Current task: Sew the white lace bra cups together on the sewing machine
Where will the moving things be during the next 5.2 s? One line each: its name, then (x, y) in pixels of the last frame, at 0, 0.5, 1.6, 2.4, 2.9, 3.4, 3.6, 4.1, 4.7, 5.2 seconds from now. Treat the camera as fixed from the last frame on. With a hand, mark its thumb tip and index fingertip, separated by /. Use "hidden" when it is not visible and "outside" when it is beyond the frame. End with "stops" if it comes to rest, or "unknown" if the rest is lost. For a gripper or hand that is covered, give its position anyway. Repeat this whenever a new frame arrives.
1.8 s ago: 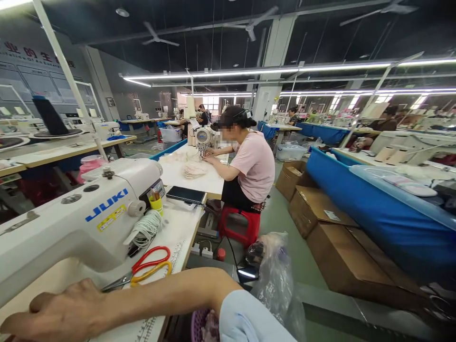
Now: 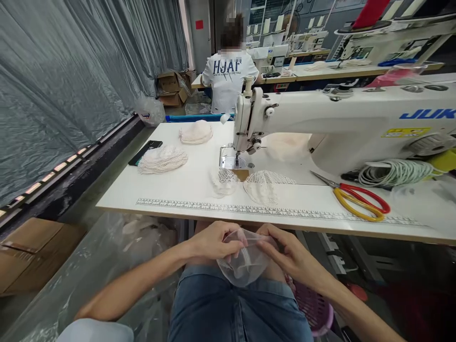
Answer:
sheer white mesh cup lining: (243, 259) (273, 240) (288, 195) (295, 183) (300, 175) stops
sheer white mesh cup lining: hidden hidden (295, 148) (280, 244) (245, 242) (208, 226) (221, 182) (229, 193) (233, 190) (234, 192)
white lace bra cup: (222, 181) (222, 181) (222, 181) (222, 181) (222, 181) (222, 181) (222, 181) (233, 186) stops
left hand: (245, 244)/(245, 248) (260, 230)/(263, 234) (274, 182)/(286, 180) (287, 220)/(284, 221) (236, 229)/(247, 230) (208, 194)/(209, 202) (214, 164)/(213, 168) (227, 175)/(227, 175) (229, 171)/(229, 176) (227, 173)/(231, 172)
right hand: (259, 239)/(263, 250) (294, 237)/(299, 242) (315, 146)/(304, 149) (294, 212)/(285, 201) (260, 217)/(262, 228) unknown

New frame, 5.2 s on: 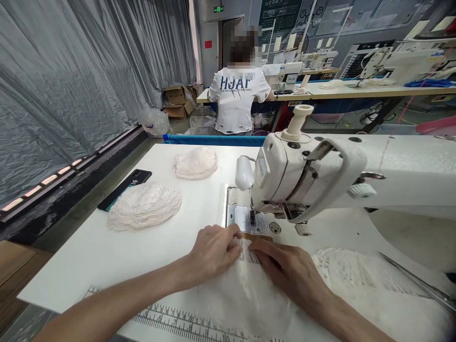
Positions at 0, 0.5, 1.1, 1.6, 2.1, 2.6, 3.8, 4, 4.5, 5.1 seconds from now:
sheer white mesh cup lining: (246, 290) (246, 284) (248, 251) (259, 259) (258, 252) (259, 252) (254, 243) (254, 241) (252, 229) (250, 223)
white lace bra cup: (247, 271) (246, 264) (248, 242) (265, 239) (258, 239) (258, 238) (253, 235) (254, 233) (250, 224) (246, 216)
left hand: (234, 244)/(240, 238) (237, 238)/(243, 245) (245, 214)/(249, 221) (251, 246)/(255, 242) (252, 255)/(250, 263) (244, 248)/(250, 259) (249, 266)/(252, 274) (248, 265)/(254, 272) (248, 227)/(256, 230) (246, 232)/(252, 237)
right hand: (261, 249)/(251, 252) (268, 251)/(256, 252) (272, 234)/(263, 234) (269, 279)/(265, 258) (268, 268)/(271, 268) (273, 259)/(269, 269) (267, 279)/(261, 285) (267, 282)/(262, 280) (267, 244)/(259, 223) (269, 250)/(261, 237)

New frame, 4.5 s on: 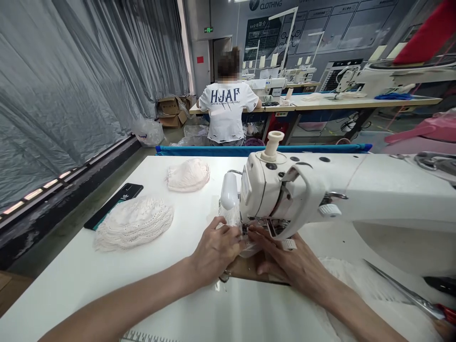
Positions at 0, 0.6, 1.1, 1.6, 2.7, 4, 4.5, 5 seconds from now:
sheer white mesh cup lining: (242, 242) (240, 236) (238, 231) (229, 225) outside hidden hidden outside
white lace bra cup: (241, 237) (237, 229) (235, 225) (228, 221) outside hidden hidden outside
left hand: (239, 241)/(247, 243) (237, 245)/(243, 251) (231, 242)/(238, 248) (233, 252)/(231, 254) outside/(236, 316) unknown
right hand: (257, 259)/(249, 236) (259, 265)/(251, 250) (259, 260)/(253, 246) (262, 251)/(257, 247) outside unknown

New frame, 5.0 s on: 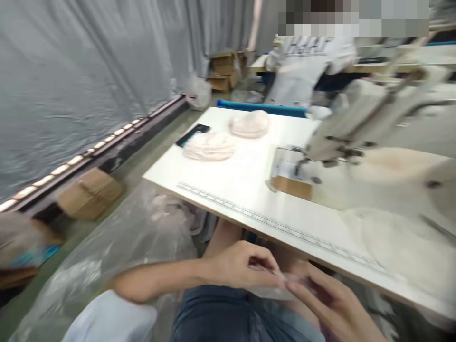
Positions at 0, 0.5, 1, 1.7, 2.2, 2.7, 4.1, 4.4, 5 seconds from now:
white lace bra cup: (278, 282) (280, 273) (278, 274) (274, 273) (276, 281) (275, 282) (272, 284) (272, 283) (272, 290)
left hand: (289, 288)/(287, 284) (279, 282)/(277, 263) (279, 272)/(274, 273) (264, 268)/(258, 268) (263, 273)/(257, 269) (264, 274)/(260, 270) (267, 291)/(264, 278) (273, 296)/(266, 279) (275, 283)/(268, 284)
right hand: (286, 286)/(289, 293) (294, 274)/(294, 284) (284, 290)/(283, 290) (290, 278)/(290, 287) (295, 292)/(282, 292) (286, 311)/(279, 300) (283, 296)/(289, 309) (281, 295)/(287, 310) (284, 297)/(280, 305)

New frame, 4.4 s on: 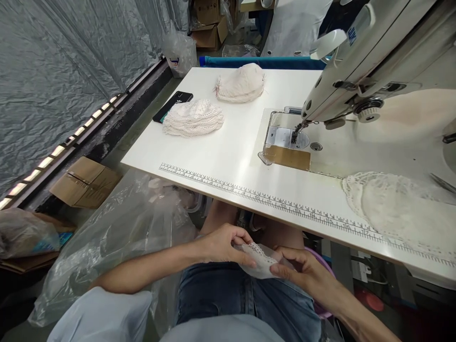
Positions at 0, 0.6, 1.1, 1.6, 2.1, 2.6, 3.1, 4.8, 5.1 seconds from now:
sheer white mesh cup lining: (258, 263) (257, 265) (260, 263) (257, 261) (252, 259) (263, 274) (267, 257) (278, 163) (281, 151)
white lace bra cup: (260, 256) (260, 262) (262, 260) (263, 260) (256, 258) (266, 270) (265, 251) (286, 154) (283, 154)
left hand: (260, 268)/(255, 251) (263, 256)/(256, 256) (266, 253)/(256, 253) (266, 262)/(256, 256) (273, 258)/(259, 252) (291, 270)/(276, 258) (292, 251)/(277, 242) (280, 141)/(284, 150) unknown
right hand: (268, 266)/(275, 277) (271, 268)/(268, 274) (272, 265)/(273, 273) (278, 279)/(275, 280) (272, 270)/(274, 269) (290, 254)/(279, 242) (306, 257)/(288, 255) (319, 155)/(294, 160) (312, 151)/(297, 150)

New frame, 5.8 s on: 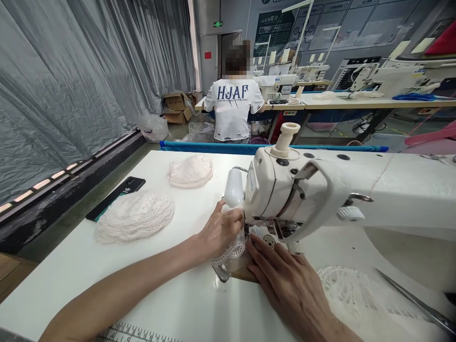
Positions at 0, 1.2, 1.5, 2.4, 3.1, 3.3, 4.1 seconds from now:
sheer white mesh cup lining: (370, 311) (370, 311) (370, 311) (370, 311) outside outside outside
sheer white mesh cup lining: (232, 242) (224, 218) outside outside outside outside hidden
white lace bra cup: (232, 249) (227, 220) (245, 335) outside outside outside hidden
white lace bra cup: (354, 294) (354, 294) (354, 294) (354, 294) (396, 341) (393, 337) (393, 337)
left hand: (233, 224)/(239, 238) (240, 253)/(237, 252) (253, 313)/(246, 304) outside outside outside unknown
right hand: (258, 261)/(247, 243) (261, 259)/(252, 252) (248, 282)/(249, 261) outside (334, 329)/(337, 325) outside unknown

